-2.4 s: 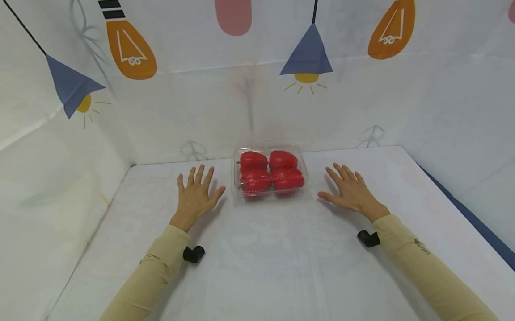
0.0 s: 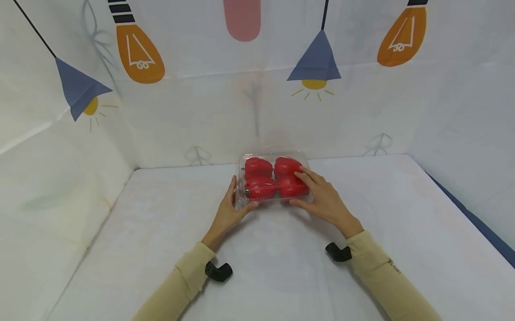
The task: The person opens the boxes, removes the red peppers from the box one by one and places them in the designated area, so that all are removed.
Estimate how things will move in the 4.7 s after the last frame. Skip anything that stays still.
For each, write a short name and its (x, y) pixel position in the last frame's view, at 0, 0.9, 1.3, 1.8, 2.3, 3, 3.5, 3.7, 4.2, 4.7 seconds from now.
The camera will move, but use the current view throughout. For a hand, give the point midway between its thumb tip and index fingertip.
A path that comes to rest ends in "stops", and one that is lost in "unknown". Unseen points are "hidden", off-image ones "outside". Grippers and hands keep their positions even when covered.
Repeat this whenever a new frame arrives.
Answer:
right hand: (295, 190) (296, 189) (297, 189) (298, 191) (298, 191) (301, 192) (302, 193) (303, 193) (304, 190) (307, 180)

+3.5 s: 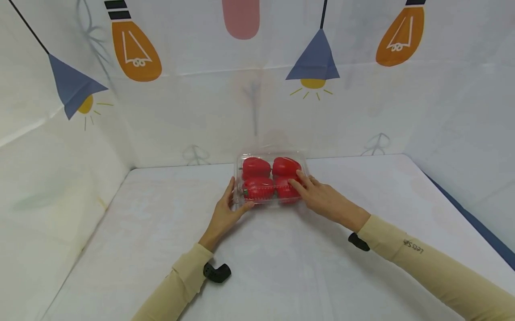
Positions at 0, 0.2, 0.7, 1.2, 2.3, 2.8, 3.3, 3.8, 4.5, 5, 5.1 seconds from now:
clear plastic clamshell box: (273, 176) (272, 176) (272, 175) (273, 172) (271, 160) (272, 157) stops
right hand: (301, 193) (302, 193) (303, 190) (305, 180) (308, 134) (308, 133) (308, 135) (309, 141) (302, 159) (298, 168) (297, 171)

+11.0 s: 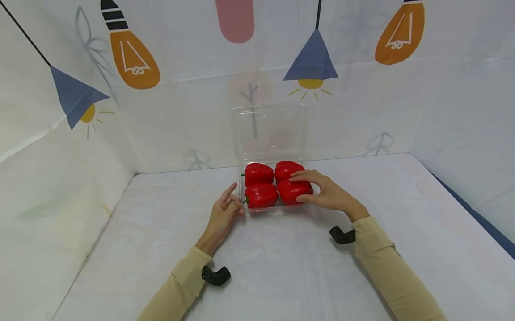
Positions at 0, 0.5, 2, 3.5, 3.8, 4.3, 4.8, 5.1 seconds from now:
red bell pepper: (295, 191) (295, 190) (295, 189) (296, 186) (297, 183) (303, 174) (306, 168) (308, 165)
right hand: (296, 193) (296, 191) (298, 186) (302, 183) (305, 180) (312, 170) (317, 164) (320, 162)

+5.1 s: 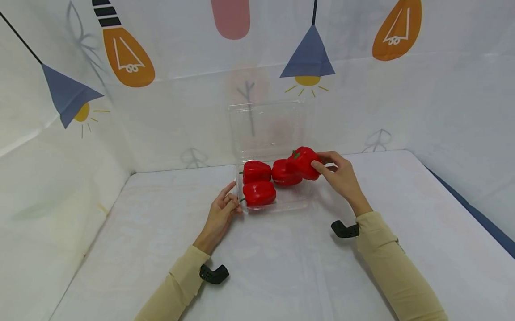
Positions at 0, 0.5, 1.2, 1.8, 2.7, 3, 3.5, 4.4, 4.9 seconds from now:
red bell pepper: (305, 163) (310, 160) (319, 157) (322, 159) (322, 165) (322, 167) stops
right hand: (318, 159) (324, 156) (332, 154) (336, 155) (336, 161) (336, 162) stops

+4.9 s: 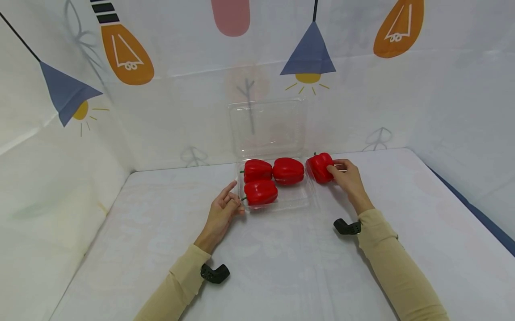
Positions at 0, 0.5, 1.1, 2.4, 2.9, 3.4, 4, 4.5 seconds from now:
right hand: (335, 164) (335, 164) (334, 164) (335, 160) (334, 157) (330, 156) (320, 159) (311, 164)

